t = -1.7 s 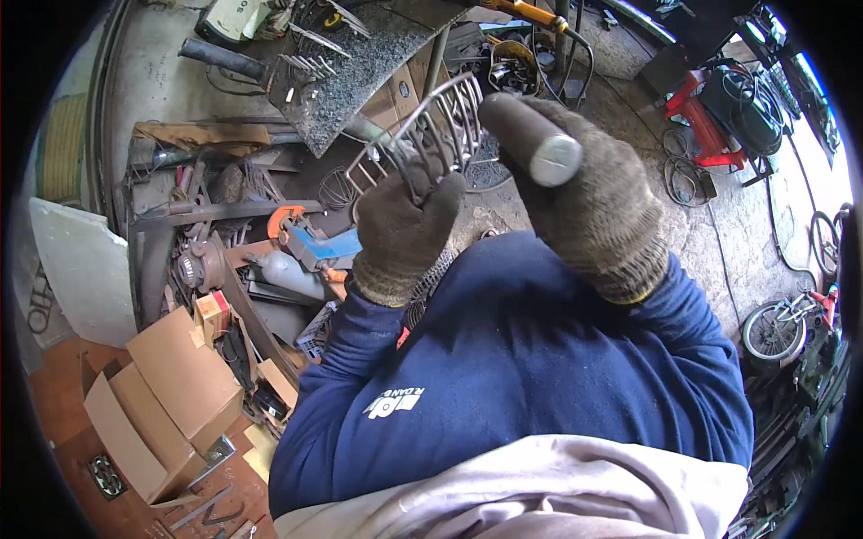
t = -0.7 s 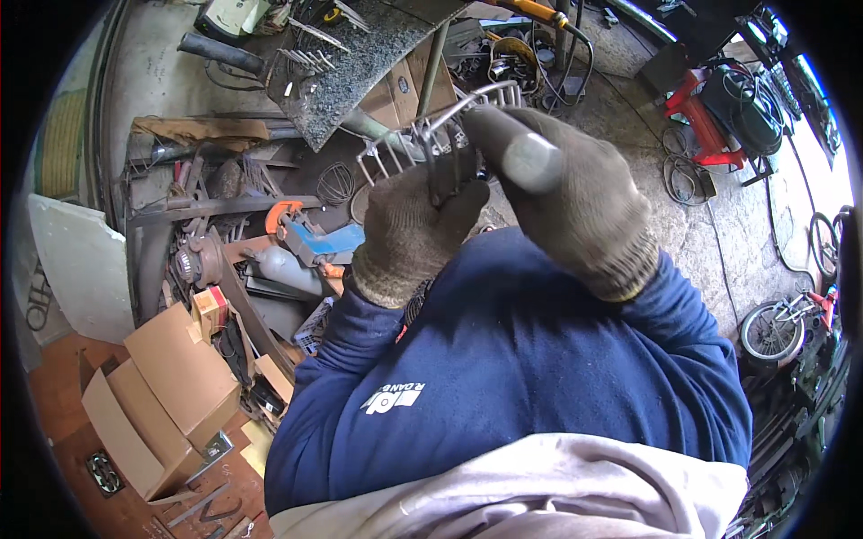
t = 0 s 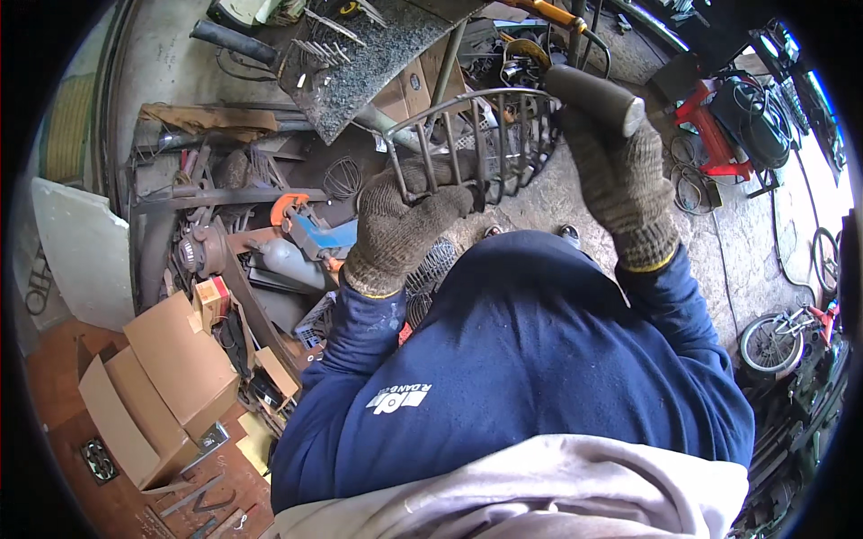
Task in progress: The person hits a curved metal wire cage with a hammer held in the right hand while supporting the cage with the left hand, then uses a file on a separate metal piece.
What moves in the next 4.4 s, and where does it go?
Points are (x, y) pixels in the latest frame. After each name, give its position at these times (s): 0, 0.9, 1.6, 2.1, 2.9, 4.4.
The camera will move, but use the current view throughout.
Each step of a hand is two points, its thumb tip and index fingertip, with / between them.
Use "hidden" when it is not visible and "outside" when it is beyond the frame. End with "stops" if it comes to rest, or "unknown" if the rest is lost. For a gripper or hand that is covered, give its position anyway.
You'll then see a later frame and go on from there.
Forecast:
curved metal wire cage: (472, 143) (495, 175) (453, 93) (451, 77) (498, 76) (459, 95)
metal-handled hammer: (593, 105) (586, 113) (582, 118) (520, 119) (603, 154) (561, 143)
left hand: (466, 194)/(465, 170) (462, 172)/(467, 166) (449, 163)/(443, 152) (445, 143)/(441, 137) (492, 180)/(509, 138) (417, 111)/(419, 91)
right hand: (570, 116)/(561, 81) (563, 122)/(555, 89) (547, 161)/(530, 130) (537, 146)/(510, 135) (589, 94)/(579, 84) (523, 167)/(511, 135)

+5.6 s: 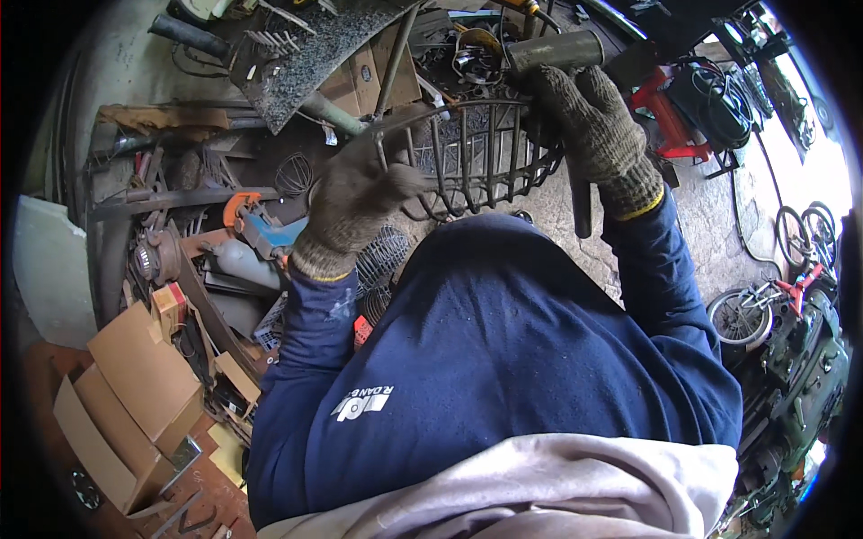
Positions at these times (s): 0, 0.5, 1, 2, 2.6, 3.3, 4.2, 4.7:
curved metal wire cage: (465, 155) (445, 122) (428, 91) (412, 104) (443, 138) (458, 132) (470, 73) (471, 85)
metal-handled hammer: (564, 88) (564, 83) (503, 117) (559, 80) (600, 95) (585, 96) (575, 122) (594, 110)
left hand: (416, 152)/(427, 132) (423, 146)/(423, 130) (424, 126)/(428, 115) (381, 126)/(382, 125) (389, 148)/(385, 143) (338, 142)/(405, 111) (432, 125)/(391, 95) (457, 86)/(359, 18)
right hand: (536, 109)/(518, 67) (551, 91)/(545, 54) (496, 179)/(506, 119) (536, 123)/(524, 96) (580, 106)/(569, 95) (582, 105)/(560, 89) (582, 93)/(558, 96) (585, 97)/(568, 103)

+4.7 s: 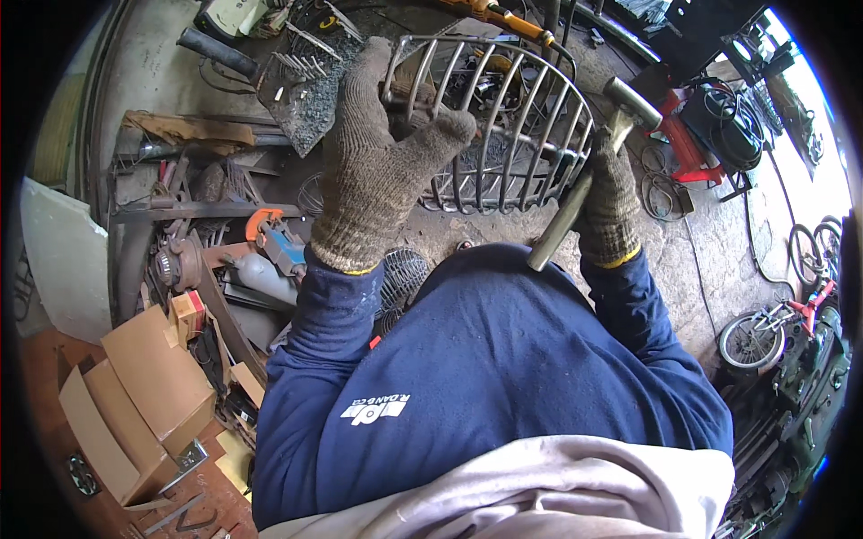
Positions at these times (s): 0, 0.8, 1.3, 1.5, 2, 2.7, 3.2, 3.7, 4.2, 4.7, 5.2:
curved metal wire cage: (492, 124) (463, 150) (468, 156) (469, 159) (469, 165) (438, 170) (296, 183) (269, 166) (283, 99) (300, 30) (311, 27)
metal-handled hammer: (607, 146) (567, 177) (568, 181) (568, 184) (564, 183) (545, 147) (478, 113) (432, 71) (411, 28) (437, 28) (437, 28)
left hand: (479, 130)/(388, 55) (455, 176)/(374, 99) (450, 174)/(388, 105) (447, 164)/(391, 104) (439, 162)/(385, 106) (350, 166)/(378, 147) (228, 215)/(238, 189) (207, 194)/(218, 173) (198, 136)/(210, 114) (216, 63)/(237, 47) (228, 62)/(249, 45)
right hand: (598, 133)/(583, 138) (562, 124)/(549, 124) (564, 126)/(549, 130) (561, 134)/(547, 137) (561, 131)/(541, 132) (519, 95)/(501, 88) (450, 123)/(466, 126) (429, 87)/(437, 60) (414, 30)/(411, 16) (353, 31)/(347, 45) (361, 29)/(348, 36)

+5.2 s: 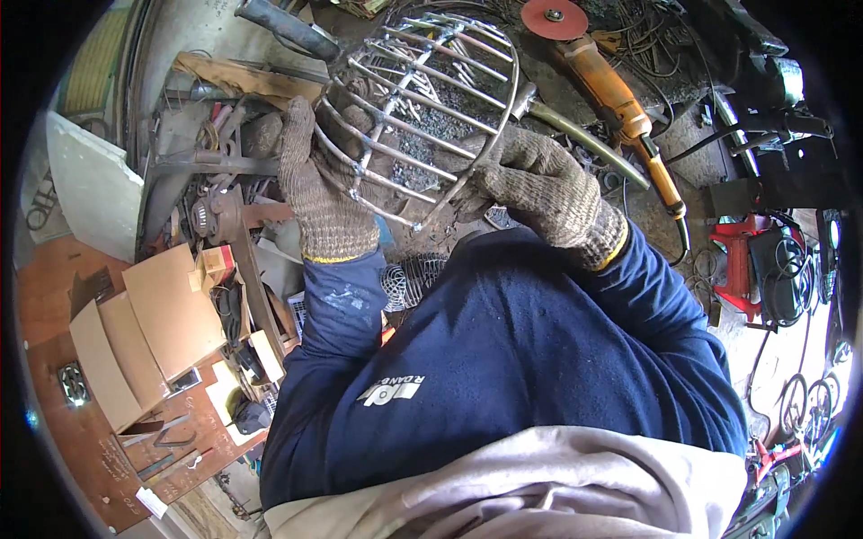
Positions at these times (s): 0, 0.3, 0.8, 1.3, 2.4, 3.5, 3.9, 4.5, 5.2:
curved metal wire cage: (415, 115) (401, 118) (385, 96) (406, 51) (431, 87) (440, 82) (453, 79) (471, 79) (455, 83)
small dark rectangular plate: hidden (445, 205) (395, 185) (372, 131) (423, 165) (464, 182) (470, 183) (482, 188) (465, 183)
left hand: (291, 118)/(323, 91) (291, 111)/(314, 91) (277, 85)/(308, 61) (311, 29)/(347, 12) (356, 73)/(372, 65) (376, 149)/(379, 140) (383, 149)/(384, 142) (354, 89)/(360, 81) (369, 63)/(380, 60)
right hand: (486, 176)/(464, 167) (462, 168)/(445, 164) (402, 148)/(399, 153) (374, 96)/(375, 111) (422, 143)/(417, 153) (462, 157)/(463, 157) (466, 155)/(471, 157) (480, 157)/(486, 165) (463, 154)/(469, 163)

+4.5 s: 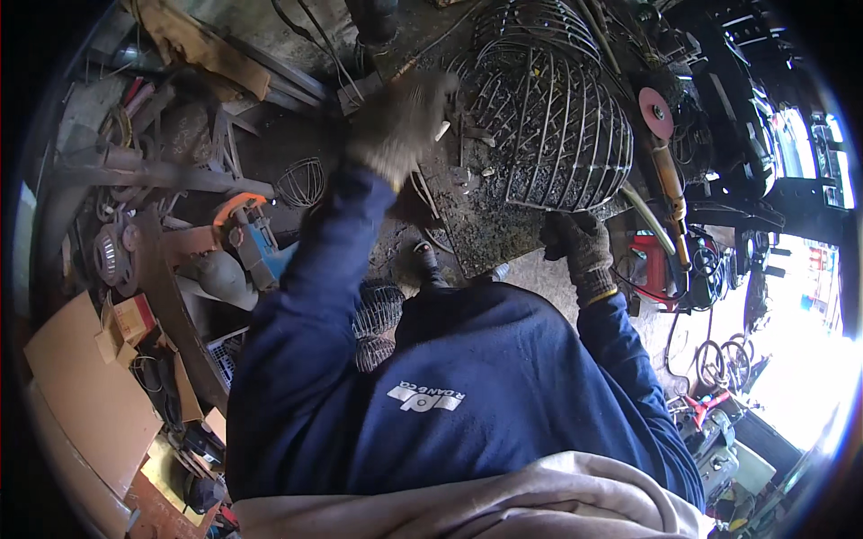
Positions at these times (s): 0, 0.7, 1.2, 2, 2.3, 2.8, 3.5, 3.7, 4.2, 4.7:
curved metal wire cage: (564, 132) (554, 133) (553, 133) (549, 132) (545, 129) (564, 132) stops
thin welding rod: hidden (455, 24) (447, 31) (484, 120) (512, 142) (565, 204) (595, 268) (585, 264) (571, 260) (619, 218)
small dark rectangular plate: (554, 243) (549, 240) (549, 237) (547, 238) (546, 235) (570, 274) (584, 277) (593, 288) (571, 284) (623, 274)
left hand: (444, 98)/(451, 89) (420, 61)/(429, 61) (413, 70)/(422, 67) (436, 157)/(463, 144) (478, 194)/(493, 165) (547, 257)/(544, 223) (570, 287)/(574, 266) (571, 275)/(576, 257) (573, 251)/(571, 246) (626, 251)/(618, 237)
right hand: (560, 214)/(554, 219) (555, 211)/(549, 219) (556, 212)/(549, 213) (555, 209)/(547, 208) (554, 210)/(546, 206) (585, 244)/(567, 235) (625, 246)/(601, 225) (613, 279)/(601, 246) (588, 289)/(567, 273) (666, 262)/(661, 244)

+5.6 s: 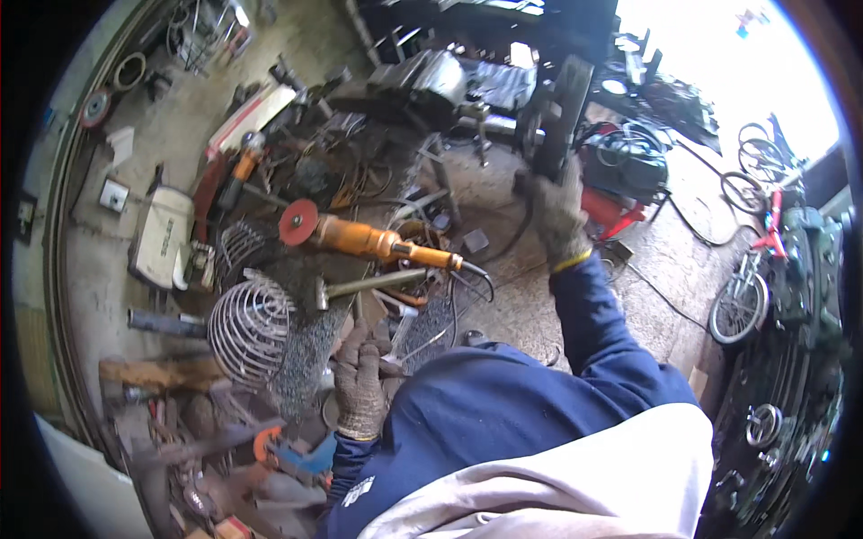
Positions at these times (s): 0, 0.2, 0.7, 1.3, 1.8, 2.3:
welding electrode holder with cable: (560, 121) (557, 221) (538, 284) (589, 241) (532, 200) (530, 180)
small dark rectangular plate: (371, 317) hidden hidden hidden hidden (509, 192)
left hand: (371, 349)/(369, 328) (440, 336)/(448, 320) (546, 307)/(543, 303) (601, 258)/(595, 255) (545, 219)/(538, 222) (552, 187)/(552, 193)
right hand: (529, 167)/(534, 154) (544, 280)/(543, 264) (556, 341)/(551, 288) (605, 297)/(595, 234) (561, 247)/(546, 200) (547, 232)/(539, 183)

